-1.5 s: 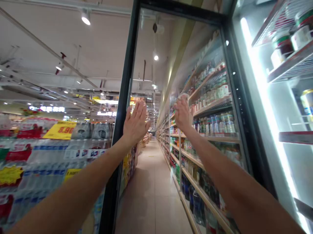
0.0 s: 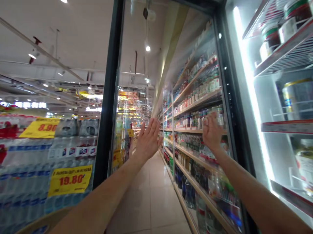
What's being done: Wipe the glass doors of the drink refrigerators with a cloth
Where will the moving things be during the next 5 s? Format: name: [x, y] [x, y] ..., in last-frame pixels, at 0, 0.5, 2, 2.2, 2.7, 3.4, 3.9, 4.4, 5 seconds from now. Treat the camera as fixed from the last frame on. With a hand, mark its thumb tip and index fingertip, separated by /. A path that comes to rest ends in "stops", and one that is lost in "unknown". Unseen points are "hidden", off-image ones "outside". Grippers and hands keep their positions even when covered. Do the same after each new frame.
small white patterned cloth: [211, 119] [218, 132] [206, 175] [208, 176] [190, 177] [173, 148] [123, 121] [134, 131] [158, 144]
left hand: [162, 137]/[161, 123] [176, 146]/[174, 131] [172, 189]/[172, 172] [172, 189]/[172, 173] [165, 191]/[165, 174] [167, 168]/[170, 153] [142, 134]/[138, 120] [139, 146]/[138, 131] [156, 158]/[160, 144]
right hand: [203, 127]/[204, 118] [209, 138]/[212, 129] [200, 186]/[200, 173] [205, 188]/[206, 176] [190, 186]/[186, 174] [171, 165]/[173, 149] [198, 159]/[201, 148] stops

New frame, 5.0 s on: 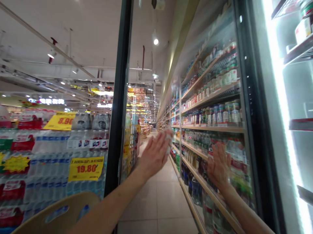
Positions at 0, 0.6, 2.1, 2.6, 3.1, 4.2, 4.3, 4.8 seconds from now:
small white patterned cloth: [168, 137] [186, 141] [220, 133] [235, 148] [224, 142] [169, 174] [168, 174] [186, 176]
left hand: [166, 152]/[170, 138] [179, 148]/[185, 138] [215, 137]/[222, 130] [236, 160]/[245, 154] [220, 160]/[227, 152] [155, 191]/[159, 173] [154, 194]/[152, 174] [151, 197]/[147, 182]
right hand: [209, 156]/[213, 144] [206, 156]/[208, 143] [247, 159]/[246, 145] [261, 169]/[260, 154] [252, 170]/[250, 155] [153, 195]/[154, 176] [150, 190]/[152, 172] [178, 188]/[184, 175]

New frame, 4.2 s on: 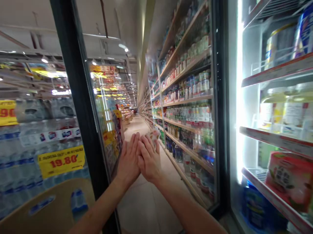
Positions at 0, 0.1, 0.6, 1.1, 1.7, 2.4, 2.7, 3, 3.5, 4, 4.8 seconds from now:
small white patterned cloth: [152, 138] [152, 138] [167, 137] [184, 127] [190, 136] [161, 161] [194, 142] [182, 155] [194, 130] [199, 119] [183, 103]
left hand: [141, 154]/[143, 138] [141, 157]/[135, 140] [139, 161]/[133, 148] [139, 163]/[133, 150] [140, 163]/[133, 150] [138, 161]/[133, 149] [137, 160]/[132, 148] unknown
right hand: [140, 157]/[138, 142] [136, 154]/[135, 140] [162, 148]/[165, 136] [177, 132]/[179, 123] [181, 145]/[182, 136] [168, 164]/[161, 160] [187, 152]/[187, 142] [182, 162]/[177, 156] [189, 142]/[188, 134] [195, 128]/[198, 118] [189, 108]/[186, 99]

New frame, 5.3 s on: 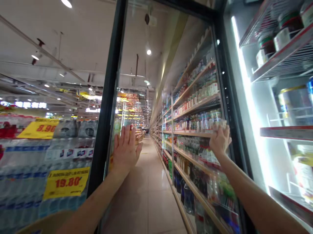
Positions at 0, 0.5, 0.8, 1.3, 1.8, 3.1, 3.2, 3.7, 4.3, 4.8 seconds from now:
small white patterned cloth: [219, 127] [202, 116] [202, 109] [169, 108] [141, 119] [187, 140] [163, 156] [192, 158] [201, 166] [194, 176]
left hand: [140, 143]/[133, 129] [140, 143]/[134, 128] [140, 143]/[134, 128] [138, 145]/[134, 130] [128, 125]/[125, 111] [142, 157]/[142, 143] [143, 160]/[144, 146] [145, 167]/[146, 154] [145, 168]/[146, 154] [146, 174]/[147, 160]
right hand: [210, 133]/[212, 124] [196, 123]/[198, 114] [193, 116]/[194, 107] [168, 120]/[165, 109] [149, 123]/[140, 115] [179, 156]/[180, 143] [170, 165]/[164, 153] [189, 170]/[188, 158] [201, 180]/[202, 168] [194, 189]/[191, 178]

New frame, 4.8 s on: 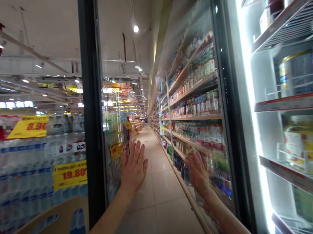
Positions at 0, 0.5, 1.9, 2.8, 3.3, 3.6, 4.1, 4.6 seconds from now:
small white patterned cloth: [191, 155] [172, 152] [120, 144] [143, 143] [139, 112] [154, 125] [146, 107] [170, 140]
left hand: [145, 158]/[144, 145] [163, 170]/[168, 157] [126, 168]/[130, 153] [138, 149]/[145, 139] [139, 125]/[144, 114] [147, 130]/[156, 123] [151, 129]/[155, 118] [165, 151]/[173, 143]
right hand: [191, 166]/[188, 157] [170, 172]/[170, 158] [169, 162]/[166, 151] [169, 149]/[164, 138] [175, 145]/[172, 134] [175, 146]/[172, 135] [181, 148]/[179, 136] [186, 150]/[183, 139]

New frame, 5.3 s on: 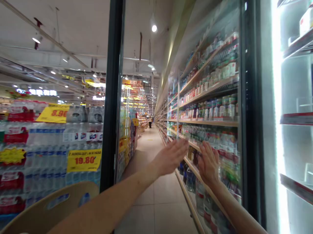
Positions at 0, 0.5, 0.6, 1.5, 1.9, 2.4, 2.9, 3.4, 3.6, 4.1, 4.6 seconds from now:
small white patterned cloth: [185, 144] [195, 157] [190, 129] [187, 113] [176, 115] [151, 101] [157, 142] [157, 124] [153, 130] [199, 123] [177, 133]
left hand: [180, 158]/[187, 149] [189, 165]/[195, 163] [189, 146]/[195, 140] [183, 121]/[188, 117] [172, 123]/[179, 116] [156, 120]/[159, 109] [154, 156]/[162, 146] [161, 144]/[161, 126] [150, 148]/[151, 123] [150, 145]/[146, 124] [150, 144]/[145, 125]
right hand: [200, 158]/[200, 146] [206, 157]/[207, 144] [207, 157]/[208, 144] [205, 153]/[206, 141] [198, 150]/[197, 138] [192, 147]/[190, 135] [188, 150]/[186, 138] [166, 155]/[165, 140] [149, 148]/[147, 135] [192, 133]/[195, 121] [184, 145]/[181, 134]

